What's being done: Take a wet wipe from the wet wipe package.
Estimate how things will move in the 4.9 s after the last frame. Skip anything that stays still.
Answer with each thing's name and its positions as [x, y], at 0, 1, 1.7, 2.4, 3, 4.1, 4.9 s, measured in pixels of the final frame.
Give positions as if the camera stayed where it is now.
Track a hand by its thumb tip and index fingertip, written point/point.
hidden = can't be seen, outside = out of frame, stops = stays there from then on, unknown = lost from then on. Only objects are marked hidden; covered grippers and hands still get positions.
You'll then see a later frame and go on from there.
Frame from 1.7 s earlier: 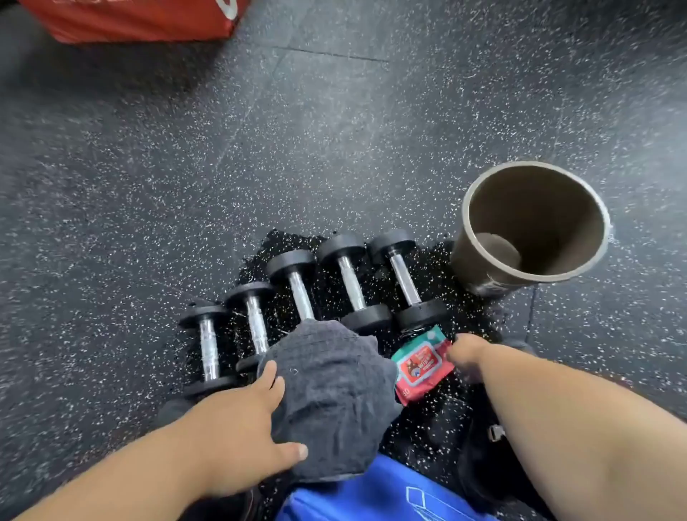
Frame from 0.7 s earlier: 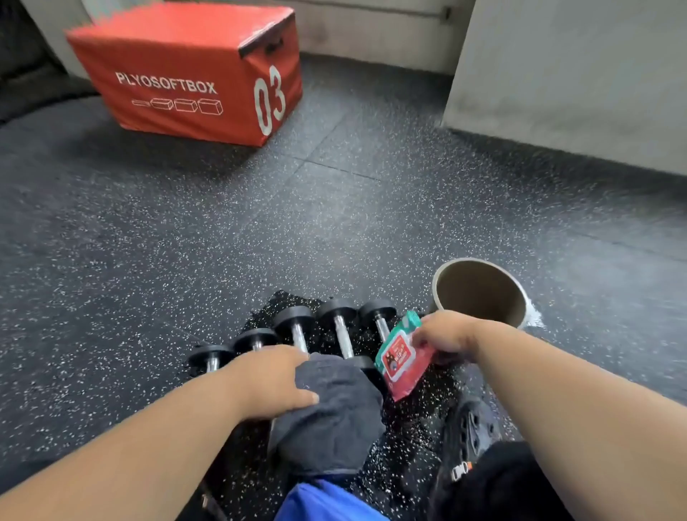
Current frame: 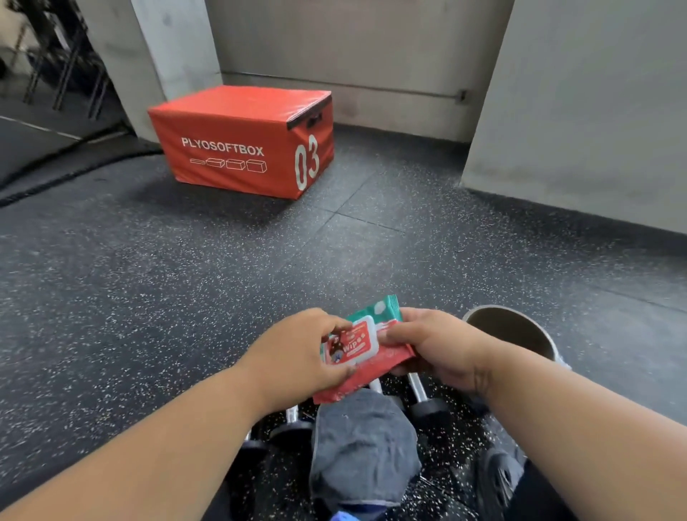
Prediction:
red and teal wet wipe package: [362, 349] [358, 363] [374, 366] [372, 366] [369, 361] [362, 374] [349, 394]
left hand: [358, 363]/[355, 319] [349, 349]/[355, 330] [353, 357]/[348, 360] [357, 361]/[351, 356] [351, 359]/[337, 366] [348, 356]/[337, 367] [355, 327]/[351, 337]
right hand: [379, 338]/[369, 332] [372, 338]/[360, 329] [390, 335]/[382, 330] [383, 337]/[372, 327] [379, 340]/[367, 332] [382, 349]/[371, 347] [380, 367]/[373, 364]

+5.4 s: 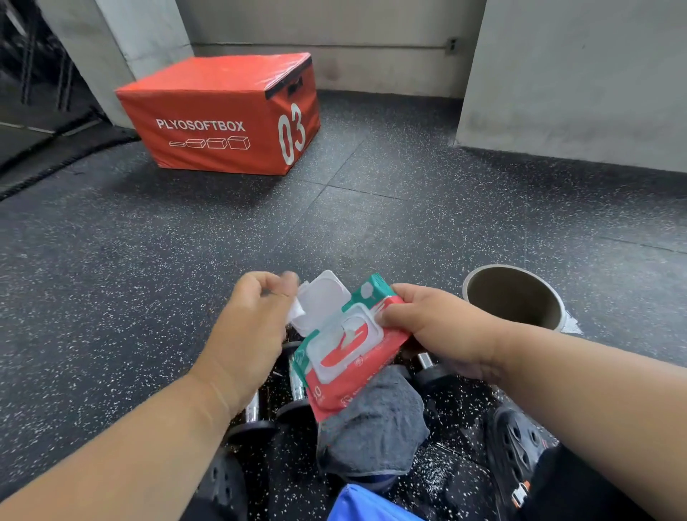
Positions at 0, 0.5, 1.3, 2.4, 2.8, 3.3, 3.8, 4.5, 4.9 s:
red and teal wet wipe package: [349, 346] [346, 341] [352, 346] [387, 417] stops
white wet wipe: [294, 309] [277, 300] hidden [342, 369] [355, 351] [349, 368] [358, 370] [345, 363] [337, 379]
left hand: [295, 272]/[290, 284] [323, 301]/[283, 271] [353, 354]/[332, 354] [339, 371]/[352, 335] [343, 333]/[353, 330] [357, 341]/[388, 356] [355, 345]/[362, 349] [338, 344]/[340, 331] [358, 367]/[359, 352]
right hand: [376, 320]/[371, 319] [374, 313]/[362, 307] [372, 314]/[367, 310] [357, 353]/[361, 357] [381, 335]/[389, 331] [378, 352]/[386, 343] [392, 357]/[400, 342] [367, 380]/[371, 365] [357, 368]/[361, 361]

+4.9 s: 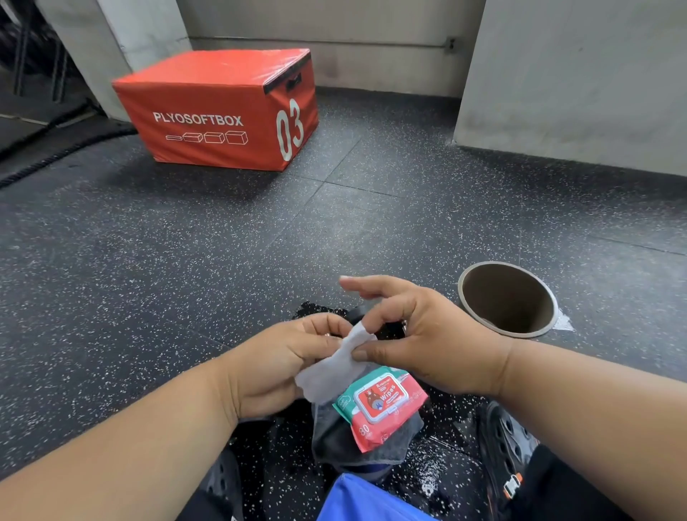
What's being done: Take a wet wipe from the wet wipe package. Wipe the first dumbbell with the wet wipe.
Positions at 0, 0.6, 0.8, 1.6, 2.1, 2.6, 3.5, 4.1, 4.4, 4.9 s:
red and teal wet wipe package: [381, 405] [381, 405] [381, 405] [380, 404] [409, 361] [454, 394] [450, 441] stops
white wet wipe: [335, 366] [360, 335] [361, 343] [337, 374] [338, 371] [346, 376] [350, 369] [347, 367] [339, 349] [354, 324]
left hand: [355, 355]/[357, 341] [349, 345]/[348, 348] [351, 349]/[350, 351] [330, 370]/[326, 380] [332, 366]/[330, 371] [340, 371]/[338, 375] [340, 362]/[340, 370] [335, 361]/[338, 365] [323, 350]/[332, 347] [246, 361]/[240, 356]
right hand: [355, 355]/[358, 349] [371, 327]/[383, 319] [368, 320]/[370, 308] [407, 379]/[427, 386] [431, 341]/[423, 338] [465, 373]/[460, 377] [440, 360]/[437, 370] [370, 348]/[355, 338] [350, 346]/[349, 344] [356, 320]/[358, 322]

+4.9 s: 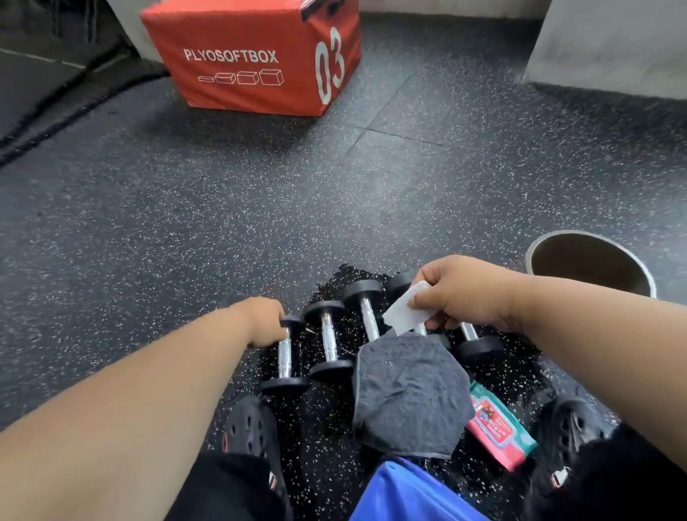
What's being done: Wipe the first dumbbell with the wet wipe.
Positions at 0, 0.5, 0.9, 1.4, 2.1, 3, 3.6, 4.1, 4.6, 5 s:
white wet wipe: [409, 308] [405, 285] [389, 262] [402, 260] [431, 297] [424, 335] [392, 340] [388, 349] [386, 321] [380, 331]
small black dumbbell with chrome handle: [284, 357] [287, 353] [284, 354] [285, 361] [341, 336] [420, 387] [419, 393] [422, 397] [423, 387] [404, 384]
left hand: [283, 332]/[277, 325] [283, 324]/[284, 311] [284, 323]/[289, 306] [269, 334]/[273, 333] [295, 288]/[287, 293] [381, 324]/[385, 315] [376, 324]/[378, 318] [377, 340]/[373, 329] [385, 330]/[390, 327] [401, 307]/[390, 303]
right hand: [411, 303]/[414, 306] [411, 282]/[413, 279] [403, 259]/[402, 256] [407, 261]/[401, 254] [449, 301]/[437, 313] [435, 343]/[436, 338] [384, 336]/[383, 331] [375, 348]/[363, 339] [379, 330]/[375, 314] [357, 350]/[358, 336]

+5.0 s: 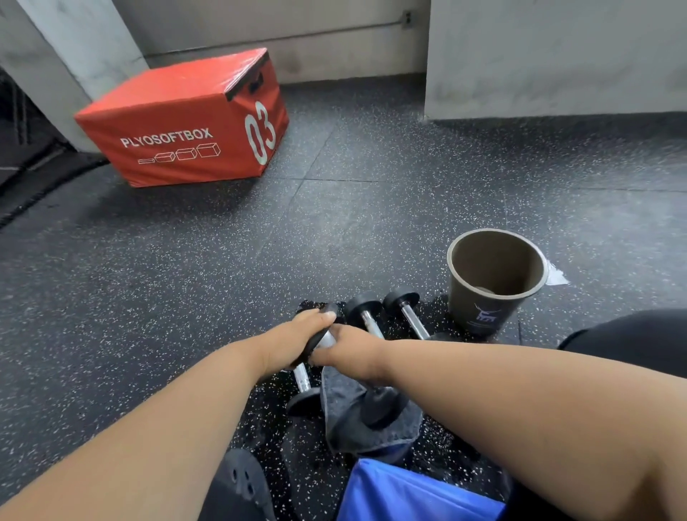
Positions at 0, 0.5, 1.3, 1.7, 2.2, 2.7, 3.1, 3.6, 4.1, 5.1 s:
white wet wipe: [326, 339] [326, 343] [318, 345] [326, 351] [336, 359] [319, 365] [322, 365] [323, 358] [327, 358] [333, 360]
left hand: [335, 313]/[332, 316] [325, 312]/[326, 333] [329, 313]/[327, 335] [338, 316]/[331, 313] [334, 321]/[327, 318] [326, 322]/[323, 329] [326, 321]/[322, 327] [326, 320]/[324, 327] [329, 320]/[323, 327] [332, 320]/[325, 321]
right hand: [308, 360]/[310, 349] [310, 351]/[316, 338] [310, 355]/[311, 359] [314, 368]/[311, 354] [316, 366]/[314, 361] [329, 333]/[327, 337] [314, 354]/[318, 352] [329, 338]/[326, 344] [332, 342]/[337, 343] [312, 361]/[320, 356]

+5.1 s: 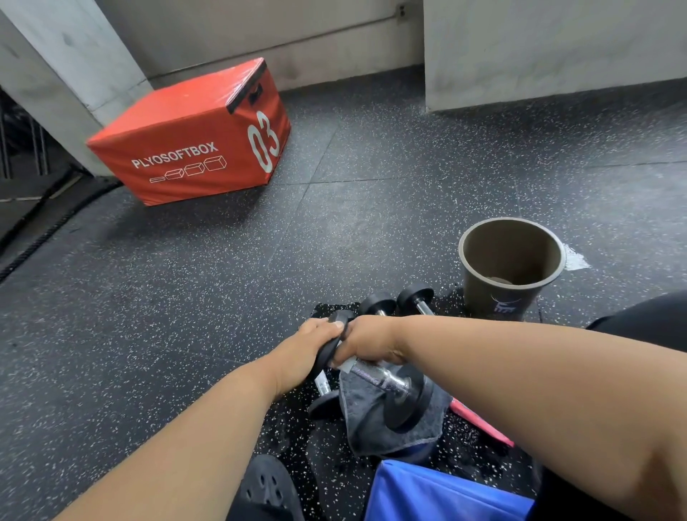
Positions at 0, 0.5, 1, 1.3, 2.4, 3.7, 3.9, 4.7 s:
white wet wipe: [348, 363] [342, 351] [336, 352] [338, 350] hidden [338, 353] [338, 351] [341, 347]
right hand: [327, 366]/[335, 360] [341, 374]/[348, 371] [332, 375]/[331, 371] [336, 366]/[339, 364] [326, 377]/[325, 375] [333, 365]/[340, 362] [329, 354]/[336, 355] [322, 352]/[332, 342]

